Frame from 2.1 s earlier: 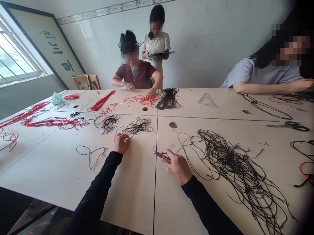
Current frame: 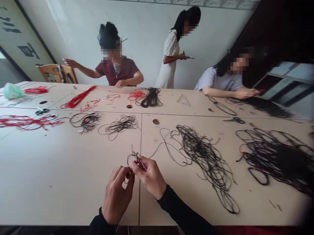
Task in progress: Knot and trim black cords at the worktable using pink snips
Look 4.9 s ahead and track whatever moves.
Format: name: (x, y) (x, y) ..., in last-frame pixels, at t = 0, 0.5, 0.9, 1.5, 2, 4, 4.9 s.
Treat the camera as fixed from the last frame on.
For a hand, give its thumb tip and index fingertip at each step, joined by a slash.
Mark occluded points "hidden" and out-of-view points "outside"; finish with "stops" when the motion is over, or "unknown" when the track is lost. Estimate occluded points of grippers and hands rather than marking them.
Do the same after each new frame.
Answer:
pink thread snips: (140, 163) (215, 149) (196, 171) (195, 176) (203, 177) (198, 178) (198, 175)
tangled bundle of black cords: (203, 155) (203, 155) (203, 155) (203, 155) (212, 152) hidden (41, 158)
knotted black cord loop: (133, 160) (205, 155) (187, 161) (184, 159) (192, 159) (183, 163) (177, 172)
left hand: (132, 174)/(135, 176) (148, 173)/(151, 168) (164, 168)/(161, 164) (167, 143)/(171, 134) (197, 147)/(202, 140) unknown
right hand: (132, 163)/(131, 169) (205, 149)/(197, 157) (188, 166)/(191, 177) (188, 172)/(186, 179) (196, 173)/(192, 178) (192, 177)/(192, 184) unknown

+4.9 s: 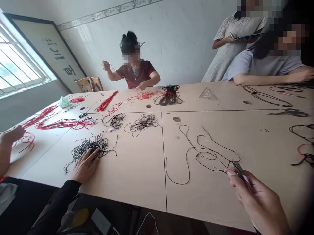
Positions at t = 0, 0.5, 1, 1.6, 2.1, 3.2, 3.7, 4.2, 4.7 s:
pink thread snips: (229, 170) (229, 167) (258, 186) (253, 185) (235, 155) (210, 114) (242, 141) (203, 146) (187, 145)
knotted black cord loop: (203, 163) (200, 167) (220, 180) (212, 180) (209, 162) (197, 127) (208, 132) stops
long black cord: (189, 149) (189, 149) (189, 149) (189, 149) (189, 149) (189, 149) (189, 149) (189, 149) (171, 145)
black cord with knotted ends: (218, 144) (218, 144) (218, 144) (212, 141) (79, 142) (116, 146) stops
left hand: (98, 157)/(98, 148) (117, 151)/(116, 146) (192, 151)/(195, 148) (205, 136)/(208, 139) (80, 131)/(79, 132) (176, 185)/(183, 170) (154, 171)/(157, 172) (154, 157)/(156, 156) (149, 141)/(152, 141)

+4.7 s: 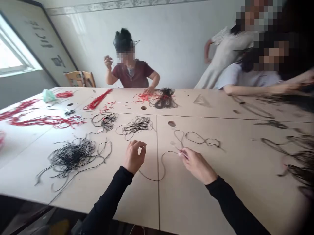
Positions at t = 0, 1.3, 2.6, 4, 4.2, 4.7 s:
pink thread snips: (182, 153) (173, 138) (187, 133) (171, 143) stops
short black cord: hidden (158, 131) (164, 149) (160, 153) stops
left hand: (142, 147)/(145, 147) (158, 132)/(159, 135) (148, 134)/(149, 131) (160, 142)/(162, 139) (161, 144)/(163, 142) (162, 144)/(163, 144)
right hand: (179, 153)/(180, 155) (164, 138)/(163, 139) (181, 134)/(178, 130) (164, 145)/(163, 146) (164, 144)/(164, 147) (164, 145)/(165, 151)

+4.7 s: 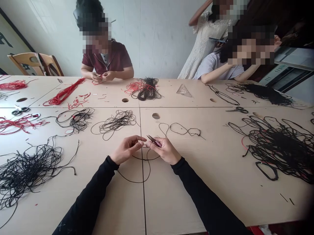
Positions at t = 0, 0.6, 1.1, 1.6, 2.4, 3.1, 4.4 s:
pink thread snips: (154, 141) (157, 141) (157, 139) (158, 139) (157, 139) (151, 137) (150, 135)
long black cord: (148, 160) (148, 160) (148, 160) (148, 160) (148, 160) (148, 160) (162, 154)
short black cord: (145, 151) (144, 147) (144, 147) (143, 148) (134, 135) (131, 134) (123, 135)
left hand: (146, 143)/(147, 142) (143, 143)/(143, 147) (143, 142)/(143, 147) (144, 142)/(143, 147) (131, 131)/(131, 134) (125, 129)/(127, 130) (122, 129)/(123, 130)
right hand: (147, 144)/(149, 149) (147, 144)/(147, 146) (149, 143)/(147, 138) (150, 141)/(151, 143) (154, 138)/(154, 135) (156, 137)/(149, 130) (175, 158)/(177, 162)

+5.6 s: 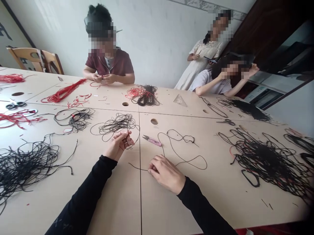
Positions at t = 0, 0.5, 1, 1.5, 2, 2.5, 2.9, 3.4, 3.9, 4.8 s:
long black cord: (177, 162) (182, 157) (184, 155) (183, 156) (183, 156) (182, 156) (181, 156) (133, 140) (128, 151) (123, 144)
short black cord: (132, 138) (134, 138) (146, 144) (143, 146) (143, 147) (145, 146) (143, 147) (148, 143) (148, 145) (151, 147)
left hand: (128, 133)/(129, 135) (133, 134)/(132, 137) (149, 144)/(148, 149) (147, 143)/(146, 148) (149, 144)/(146, 153) (146, 141)/(149, 141) (143, 140)/(142, 143) (76, 133)/(74, 136) unknown
right hand: (151, 170)/(150, 172) (149, 140)/(147, 141) (150, 139)/(147, 145) (149, 139)/(145, 144) (147, 141)/(145, 147) (148, 140)/(144, 145) (148, 140)/(145, 146) (155, 138)/(151, 143) stops

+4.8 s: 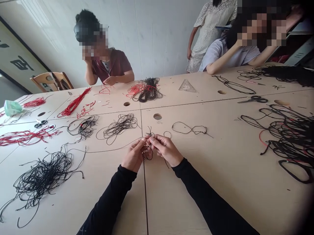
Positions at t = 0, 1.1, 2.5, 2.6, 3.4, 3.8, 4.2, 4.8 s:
long black cord: (118, 148) (116, 149) (101, 151) (102, 151) stops

